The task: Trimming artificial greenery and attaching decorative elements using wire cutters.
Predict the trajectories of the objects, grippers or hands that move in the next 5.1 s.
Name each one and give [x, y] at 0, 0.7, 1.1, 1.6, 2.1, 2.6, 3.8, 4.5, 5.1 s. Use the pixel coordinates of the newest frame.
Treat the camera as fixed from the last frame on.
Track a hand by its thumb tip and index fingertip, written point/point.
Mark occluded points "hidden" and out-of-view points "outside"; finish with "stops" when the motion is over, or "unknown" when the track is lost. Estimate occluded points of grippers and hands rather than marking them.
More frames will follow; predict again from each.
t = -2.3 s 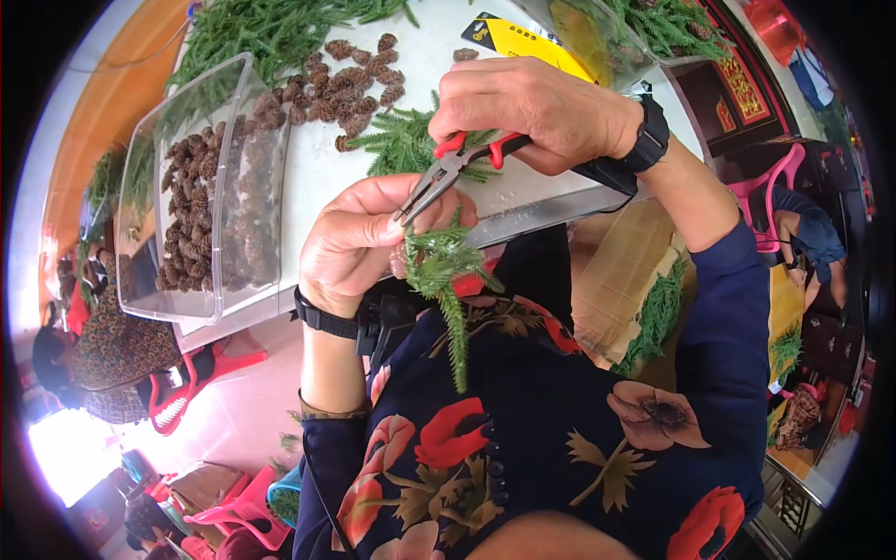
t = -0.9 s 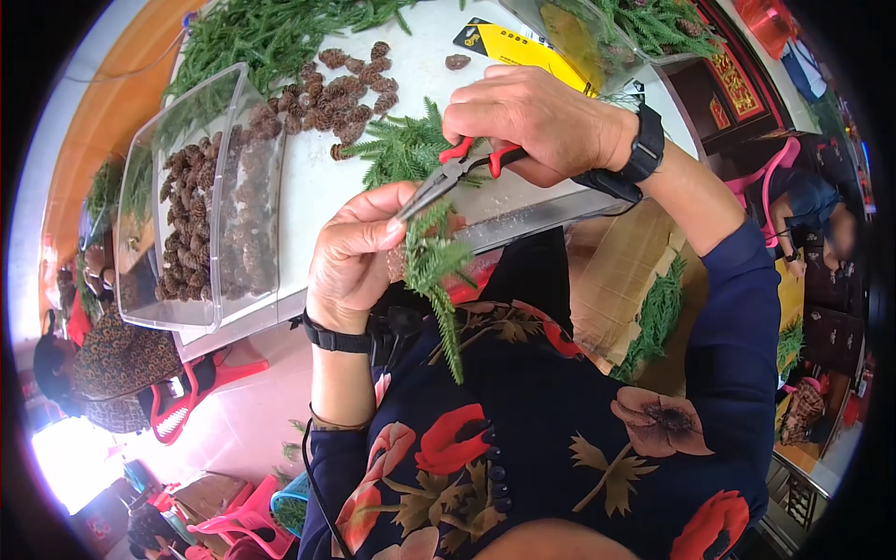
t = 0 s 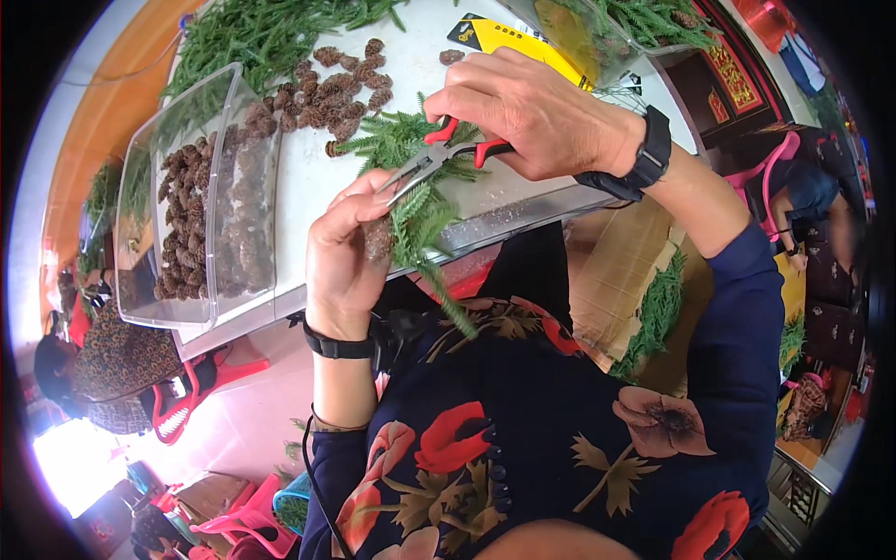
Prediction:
red-handled needle-nose pliers: [441, 153] [442, 142] [444, 147] [441, 154] [451, 122] [445, 146] [462, 159] [424, 165] [439, 173]
green sprig with attached pine cone: [410, 230] [396, 205] [403, 233] [403, 243] [399, 205] [407, 242] [393, 197] [369, 196] [374, 206]
left hand: [379, 189]/[397, 179] [374, 183]/[380, 178] [372, 193]/[388, 181] [376, 204]/[399, 192] [373, 175]/[381, 170] [381, 192]/[398, 187] [393, 175]/[388, 162] [378, 183]/[357, 168] [377, 188]/[364, 167]
right hand: [485, 139]/[446, 114] [503, 163]/[475, 139] [488, 145]/[442, 122] [482, 134]/[440, 118] [514, 156]/[486, 128] [489, 136]/[443, 115] [513, 184]/[495, 159] [478, 191]/[479, 170] [484, 204]/[478, 175]

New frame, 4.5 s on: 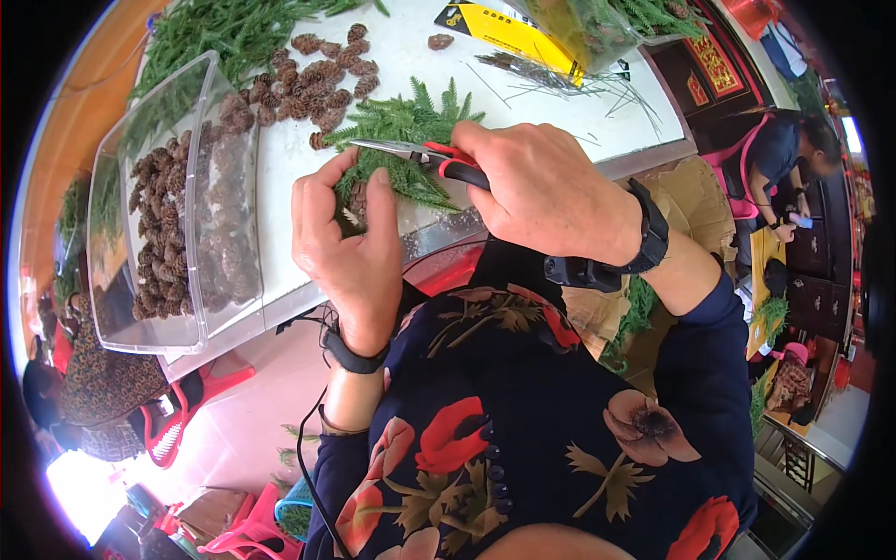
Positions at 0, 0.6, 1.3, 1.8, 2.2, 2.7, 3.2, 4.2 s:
red-handled needle-nose pliers: [426, 154] [442, 162] [442, 160] [453, 176] [470, 182] [509, 184] [504, 207] [533, 214]
green sprig with attached pine cone: [367, 189] [374, 199] [387, 213] [399, 229] [427, 246] [425, 241] [449, 246] [477, 251]
left hand: [376, 175]/[353, 159] [377, 179]/[361, 157] [388, 198]/[379, 171] [396, 207]/[383, 179] [417, 217]/[413, 194] [431, 230]/[420, 202] [451, 236]/[438, 211] [479, 230]/[473, 206]
right hand: [484, 180]/[484, 159] [491, 193]/[485, 163] [506, 176]/[500, 151] [510, 202]/[508, 178] [525, 187]/[532, 171] [561, 206]/[563, 176] [555, 244]/[534, 215] [575, 256]/[530, 212]

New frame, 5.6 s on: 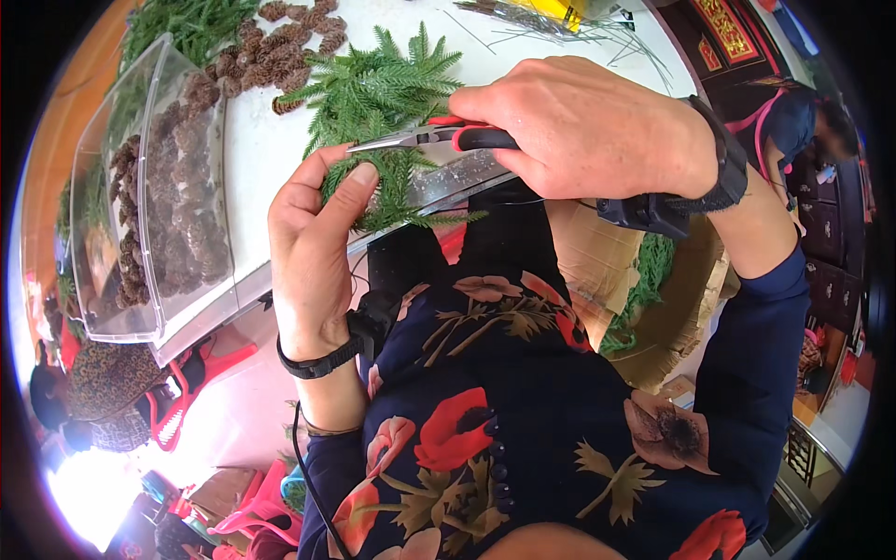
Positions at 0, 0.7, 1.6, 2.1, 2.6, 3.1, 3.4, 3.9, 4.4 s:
red-handled needle-nose pliers: [434, 134] [424, 134] [398, 124] [407, 93] [421, 70] [437, 84] outside hidden hidden
green sprig with attached pine cone: [378, 192] [348, 180] [323, 170] [330, 141] [334, 139] [351, 144] [399, 0] hidden hidden
left hand: [365, 170]/[365, 148] [359, 161]/[342, 144] [335, 148]/[308, 136] [330, 140]/[305, 110] [322, 132]/[326, 115] [334, 141]/[346, 123] [323, 132]/[323, 103] [332, 154]/[328, 126] [299, 165]/[297, 144]
right hand: [509, 153]/[475, 120] [487, 159]/[466, 136] [460, 153]/[467, 123] [452, 138]/[456, 117] [459, 118]/[451, 92] [470, 120]/[470, 100] [527, 30]/[523, 16] unknown

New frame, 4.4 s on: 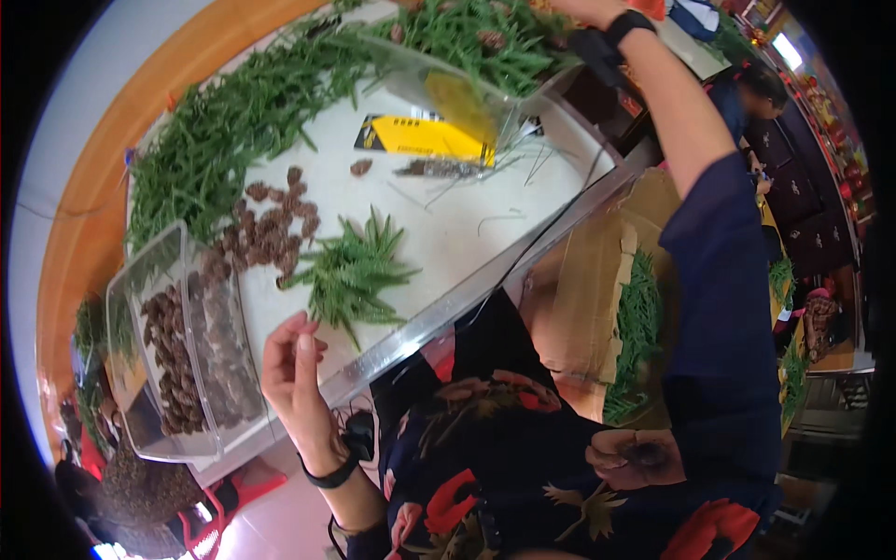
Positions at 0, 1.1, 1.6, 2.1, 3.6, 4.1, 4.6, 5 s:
small brown pine cone: [286, 281] [280, 288] [279, 320] [301, 318] [307, 327] [309, 325] [304, 335] [310, 334]
thin green wire: hidden hidden [406, 170] [383, 147] [319, 324] [321, 321] [320, 332] [321, 336]
left hand: [307, 337]/[301, 319] [285, 291]/[279, 285] [289, 327]/[270, 306] [309, 329]/[290, 300] [315, 338]/[288, 309] [322, 340]/[291, 316] [278, 346]/[282, 321] [281, 346]/[289, 317]
right hand: [548, 12]/[561, 5] [444, 190]/[455, 168] [413, 163]/[413, 162] [391, 145]/[395, 141] [335, 317]/[327, 314] [342, 318]/[338, 316] [345, 324]/[339, 323] [341, 330]/[341, 331]

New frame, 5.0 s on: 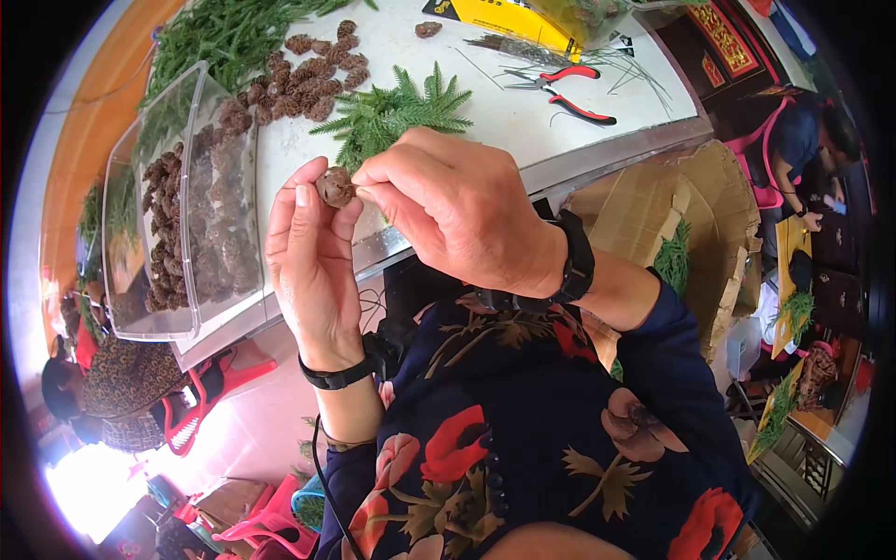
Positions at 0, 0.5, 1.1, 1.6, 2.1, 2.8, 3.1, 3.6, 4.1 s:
small brown pine cone: [335, 186] [343, 187] [350, 197] [363, 204] [393, 221] [395, 220] [376, 214] [373, 212] [383, 210]
thin green wire: [350, 185] [338, 185] [336, 195] [342, 198] [363, 213] [363, 190] [342, 177] [343, 178] [352, 187]
left hand: [294, 196]/[312, 163] [298, 191]/[322, 160] [305, 201]/[335, 171] [329, 202]/[358, 180] [371, 212]/[401, 190] [381, 202]/[397, 189] [348, 198]/[370, 181] [346, 203]/[358, 177] [360, 200]/[358, 159]
right hand: [379, 182]/[380, 181] [383, 185]/[386, 186] [398, 181]/[392, 176] [410, 188]/[409, 187] [426, 183]/[426, 182] [372, 182]/[380, 174] [431, 144]/[418, 141] [388, 164]/[376, 160] [361, 192]/[366, 182]

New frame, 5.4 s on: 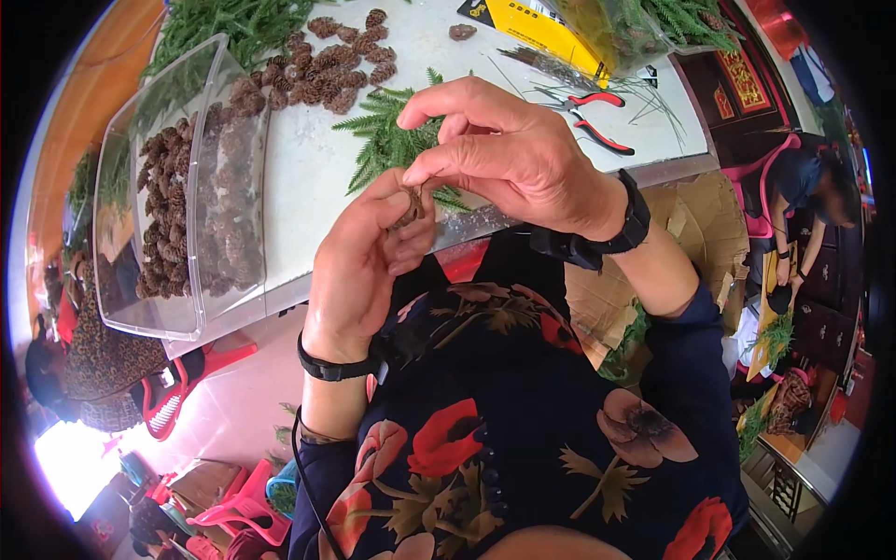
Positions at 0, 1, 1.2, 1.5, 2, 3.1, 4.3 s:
small brown pine cone: [406, 207] [395, 194] [407, 193] [403, 194] [402, 210] [527, 242] [511, 252]
thin green wire: [412, 188] [417, 177] [422, 176] [414, 179] [416, 185] [545, 213] [520, 223]
green artificial sprig: hidden hidden hidden hidden hidden [418, 124] [401, 101]
left hand: [403, 195]/[421, 202] [416, 189]/[409, 183] [419, 187]/[405, 179] [407, 191]/[420, 186] [424, 205]/[419, 193] [393, 98]/[388, 89] [386, 114]/[372, 118]
right hand: [438, 174]/[416, 168] [447, 170]/[434, 167] [444, 166]/[433, 155] [441, 160]/[420, 143] [428, 179]/[410, 162] [551, 220]/[542, 219] [530, 234]/[521, 237]

